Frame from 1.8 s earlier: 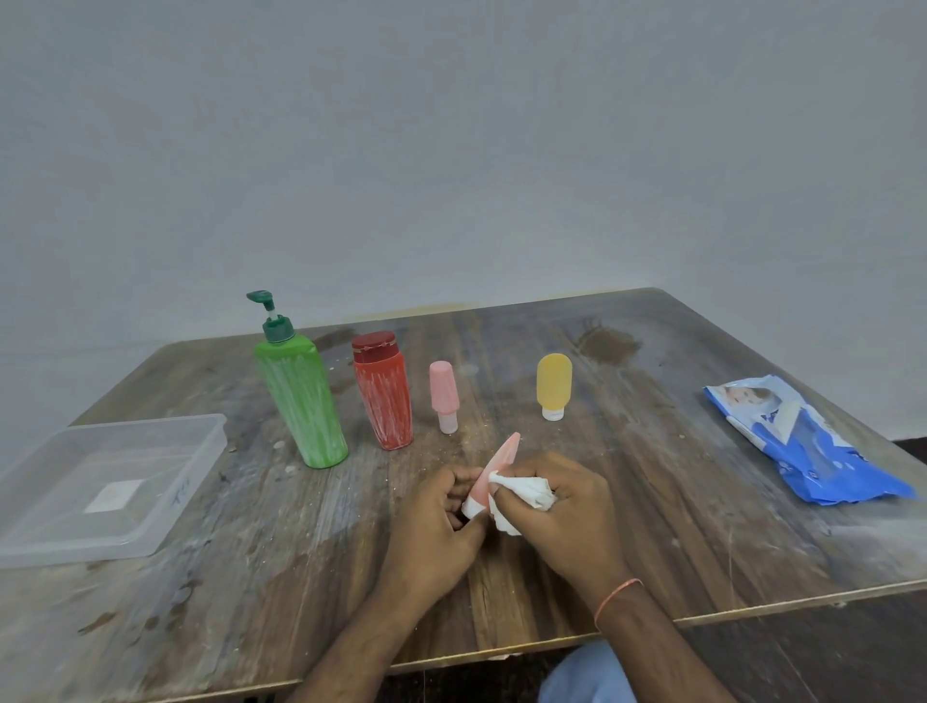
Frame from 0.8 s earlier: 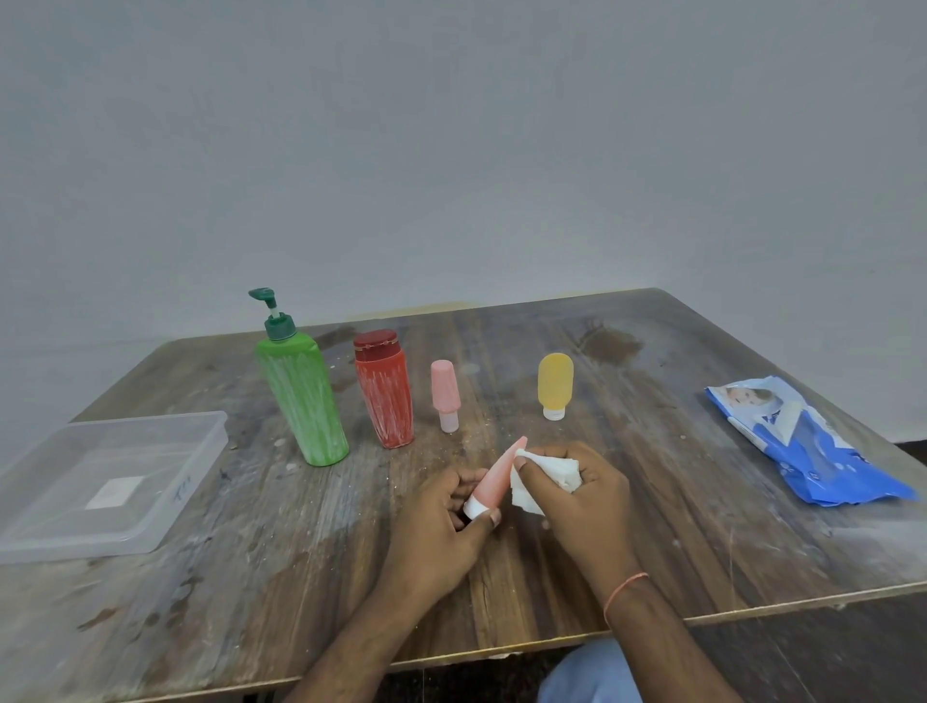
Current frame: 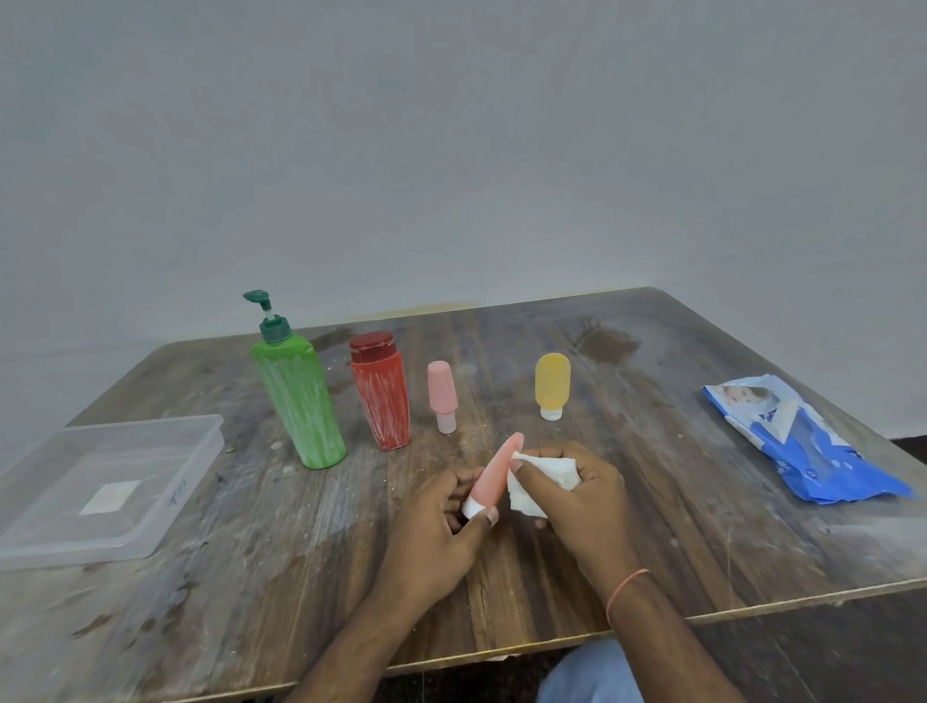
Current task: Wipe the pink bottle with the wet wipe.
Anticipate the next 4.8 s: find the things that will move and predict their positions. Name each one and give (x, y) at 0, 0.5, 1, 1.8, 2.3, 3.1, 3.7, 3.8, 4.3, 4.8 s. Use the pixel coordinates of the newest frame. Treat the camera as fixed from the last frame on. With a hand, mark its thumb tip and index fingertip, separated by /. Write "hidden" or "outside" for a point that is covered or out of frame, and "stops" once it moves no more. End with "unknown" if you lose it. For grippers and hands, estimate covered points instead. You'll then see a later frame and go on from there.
salmon-pink oval squeeze bottle: (492, 475) (496, 470) (497, 470) (501, 476) (502, 480) (497, 472) (502, 479) (503, 477) (483, 455) (474, 443)
white wet wipe: (543, 477) (547, 474) (555, 466) (559, 469) (557, 468) (502, 512) (555, 459) (560, 458) (510, 493) (500, 500)
left hand: (494, 509)/(486, 469) (490, 503)/(495, 469) (487, 502)/(491, 476) (491, 504)/(491, 474) (491, 508)/(485, 500) (485, 512)/(496, 504) (487, 506)/(488, 463) (487, 505)/(491, 467) (466, 481)/(473, 450) (456, 474)/(465, 440)
right hand: (519, 467)/(535, 461) (525, 461)/(540, 459) (533, 455)/(549, 448) (536, 460)/(550, 460) (532, 461)/(539, 449) (488, 505)/(474, 487) (542, 460)/(546, 443) (544, 456)/(552, 442) (495, 492)/(489, 470) (487, 497)/(484, 476)

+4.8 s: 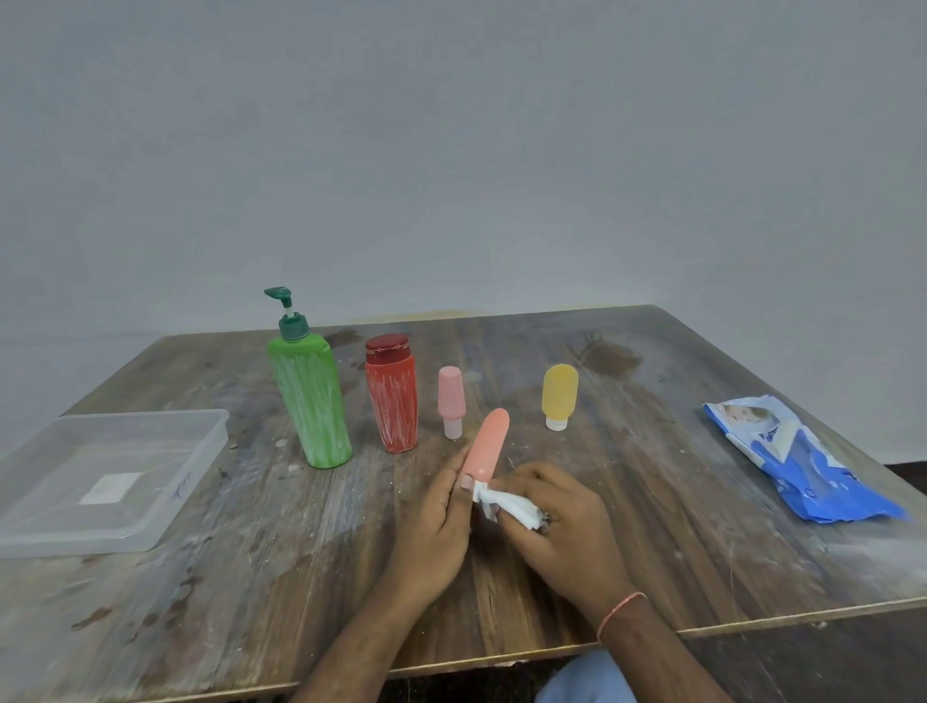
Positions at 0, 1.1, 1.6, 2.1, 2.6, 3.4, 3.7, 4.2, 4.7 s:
salmon-pink oval squeeze bottle: (485, 449) (489, 455) (488, 455) (484, 458) (492, 461) (498, 465) stops
white wet wipe: (511, 506) (526, 497) (524, 496) (527, 500) (529, 497) (529, 501) (527, 504) (517, 518) (521, 513)
left hand: (467, 478)/(476, 445) (482, 487)/(496, 470) (488, 496)/(489, 464) (481, 494)/(488, 472) (491, 499)/(499, 477) (495, 505)/(495, 470) (492, 508)/(489, 471) (495, 516)/(491, 481) (496, 517)/(490, 478)
right hand: (499, 503)/(495, 482) (506, 491)/(505, 476) (506, 493)/(502, 475) (506, 494)/(509, 487) (509, 493)/(510, 482) (507, 496)/(514, 490) (504, 499)/(509, 487) (496, 511)/(494, 494) (502, 504)/(502, 489)

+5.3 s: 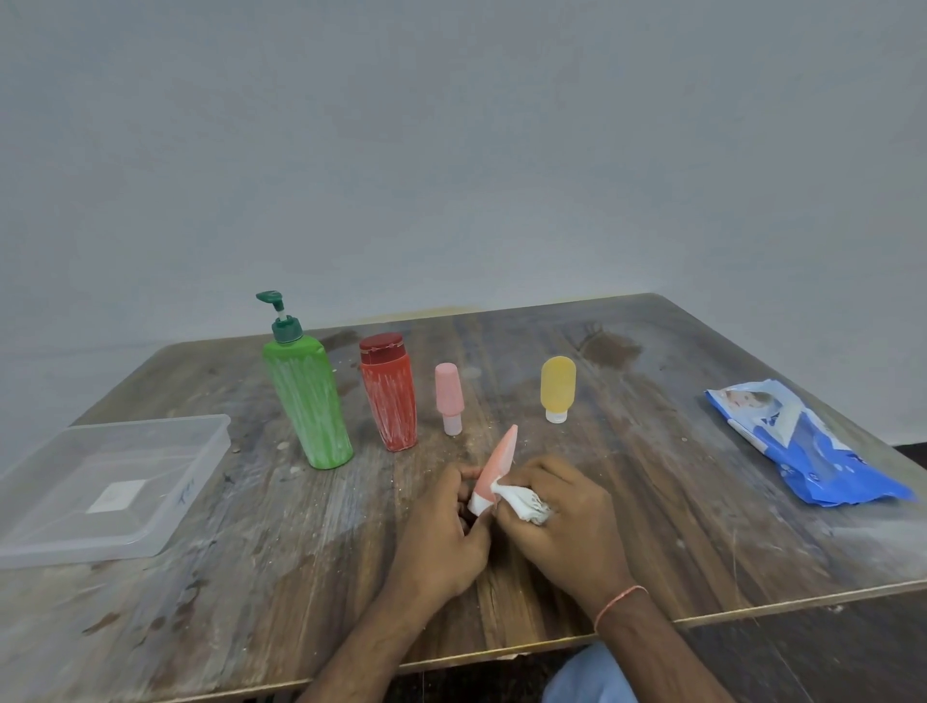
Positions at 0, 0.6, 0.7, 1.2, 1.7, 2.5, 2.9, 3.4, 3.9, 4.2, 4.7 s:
white wet wipe: (523, 503) (526, 497) (527, 494) (529, 494) (538, 489) (543, 484) (547, 476) (554, 476) (558, 474) (554, 477) (548, 480)
left hand: (494, 513)/(490, 473) (495, 506)/(488, 470) (495, 506)/(489, 470) (492, 500)/(490, 461) (480, 487)/(493, 474) (475, 483)/(490, 483) (474, 490)/(487, 487) (474, 492)/(485, 498) (477, 493)/(484, 504) stops
right hand: (503, 498)/(503, 483) (508, 493)/(510, 481) (508, 489)/(508, 474) (510, 486)/(511, 477) (515, 479)/(524, 478) (525, 477)/(535, 471) (528, 468)/(544, 468) (531, 470)/(545, 469) (536, 468)/(548, 466) (534, 468)/(545, 462) (526, 476)/(529, 466)

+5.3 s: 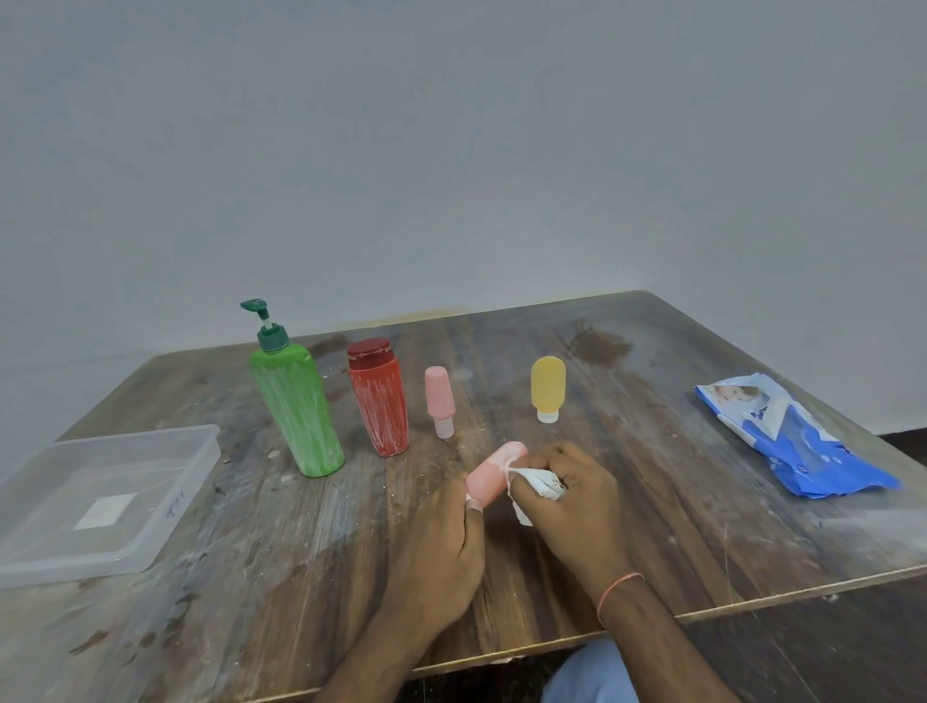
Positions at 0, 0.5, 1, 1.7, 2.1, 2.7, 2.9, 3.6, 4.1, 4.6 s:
white wet wipe: (537, 484) (536, 479) (530, 489) (539, 477) (544, 474) (553, 471) (556, 469) (503, 499) (512, 482) (552, 457)
left hand: (473, 499)/(475, 514) (476, 500)/(480, 507) (475, 504)/(481, 489) (476, 508)/(478, 478) (481, 506)/(485, 488) (473, 499)/(481, 502) (475, 499)/(481, 499) (475, 498)/(483, 506) (481, 508)/(490, 487) (478, 511)/(487, 486)
right hand: (517, 481)/(519, 472) (517, 476)/(520, 462) (510, 486)/(508, 473) (518, 471)/(524, 464) (524, 467)/(533, 461) (543, 458)/(547, 455) (545, 457)/(549, 452) (498, 493)/(487, 472) (512, 480)/(502, 459) (535, 457)/(538, 431)

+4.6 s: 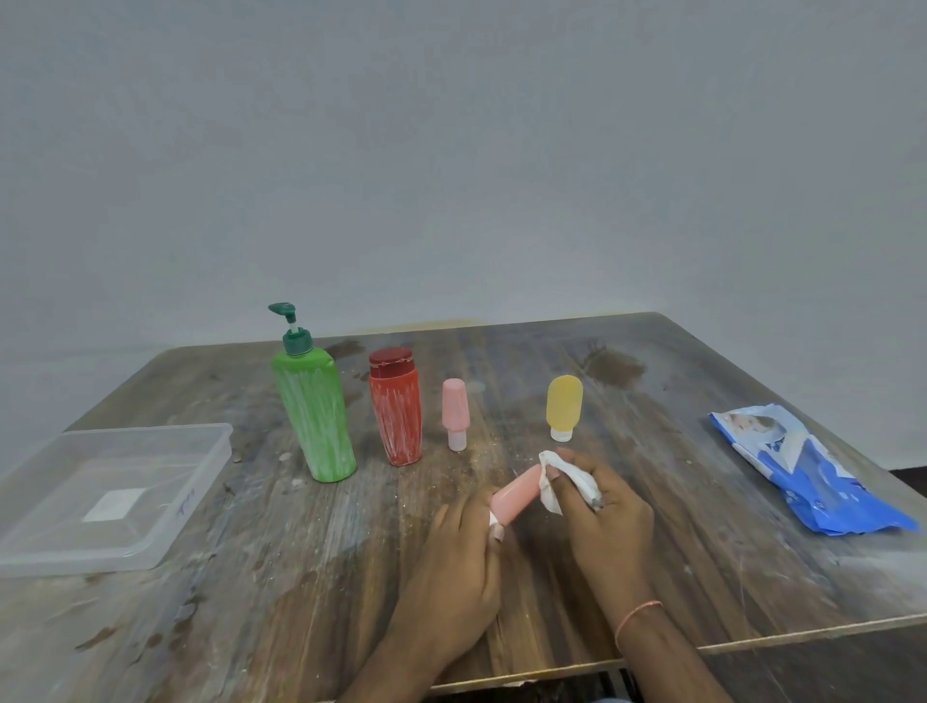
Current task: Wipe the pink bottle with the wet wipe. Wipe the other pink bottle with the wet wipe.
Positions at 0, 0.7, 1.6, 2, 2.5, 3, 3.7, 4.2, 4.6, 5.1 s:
salmon-pink oval squeeze bottle: (517, 494) (498, 472) (488, 455) (519, 426) (517, 412) stops
slim light pink bottle: (455, 413) (455, 413) (455, 413) (455, 413) (455, 413) (455, 413) (455, 413) (455, 412) (457, 434) (451, 479)
white wet wipe: (571, 478) (541, 502) (604, 531) (610, 526) (606, 527) (601, 524) (602, 524) (604, 523) (601, 521) (510, 510)
left hand: (494, 528)/(504, 503) (491, 507)/(496, 511) (495, 487)/(497, 473) (515, 446)/(508, 437) (513, 435)/(509, 425) (518, 433)/(514, 424) (476, 458)/(464, 433) (464, 439)/(457, 426) (476, 471)/(468, 447) (468, 516)/(457, 477)
right hand: (553, 476)/(558, 450) (527, 495)/(532, 481) (586, 523)/(585, 512) (588, 512)/(588, 506) (589, 516)/(586, 507) (584, 513)/(583, 509) (581, 513)/(582, 504) (584, 510)/(586, 505) (584, 515)/(579, 505) (496, 516)/(493, 503)

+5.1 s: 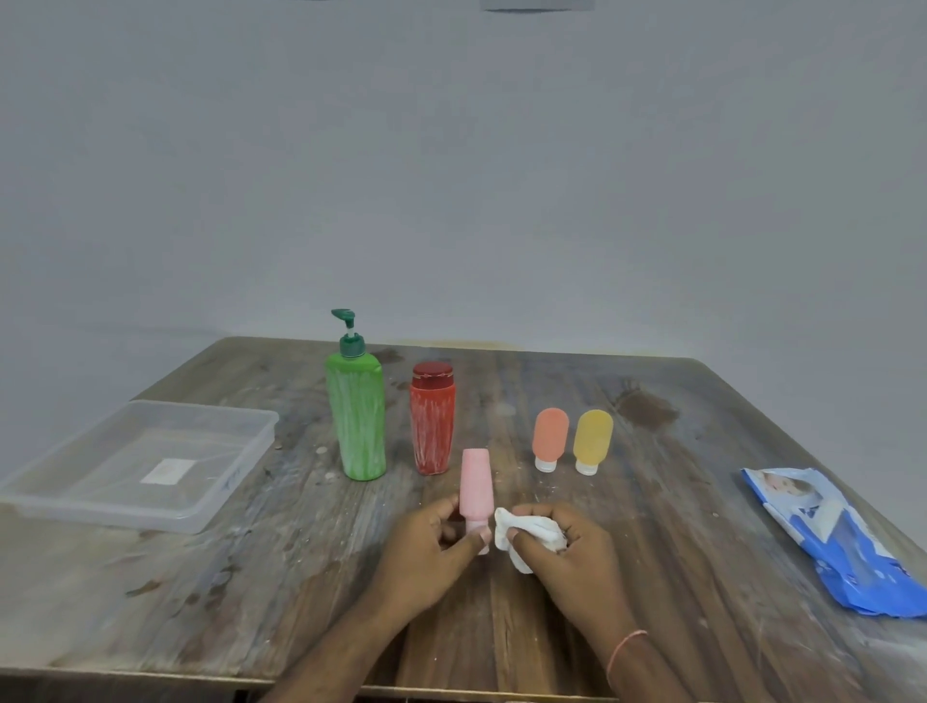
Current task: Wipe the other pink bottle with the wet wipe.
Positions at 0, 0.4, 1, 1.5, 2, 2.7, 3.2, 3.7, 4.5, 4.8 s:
slim light pink bottle: (477, 494) (481, 493) (483, 495) (486, 496) (491, 496) (492, 500) (494, 497) (495, 498) (502, 499) (505, 500)
white wet wipe: (530, 533) (520, 527) (520, 527) (518, 537) (514, 534) (514, 537) (503, 546) (517, 539) stops
left hand: (489, 532)/(482, 494) (490, 538)/(486, 488) (490, 541)/(489, 495) (489, 540)/(489, 496) (494, 541)/(491, 493) (493, 543)/(485, 492) (492, 547)/(488, 492) (493, 545)/(489, 492) (494, 542)/(508, 492) (492, 542)/(506, 491)
right hand: (516, 537)/(514, 523) (506, 520)/(505, 515) (502, 524)/(505, 515) (503, 530)/(501, 518) (497, 531)/(501, 516) (499, 535)/(497, 513) (490, 539)/(485, 518) (501, 529)/(499, 513) stops

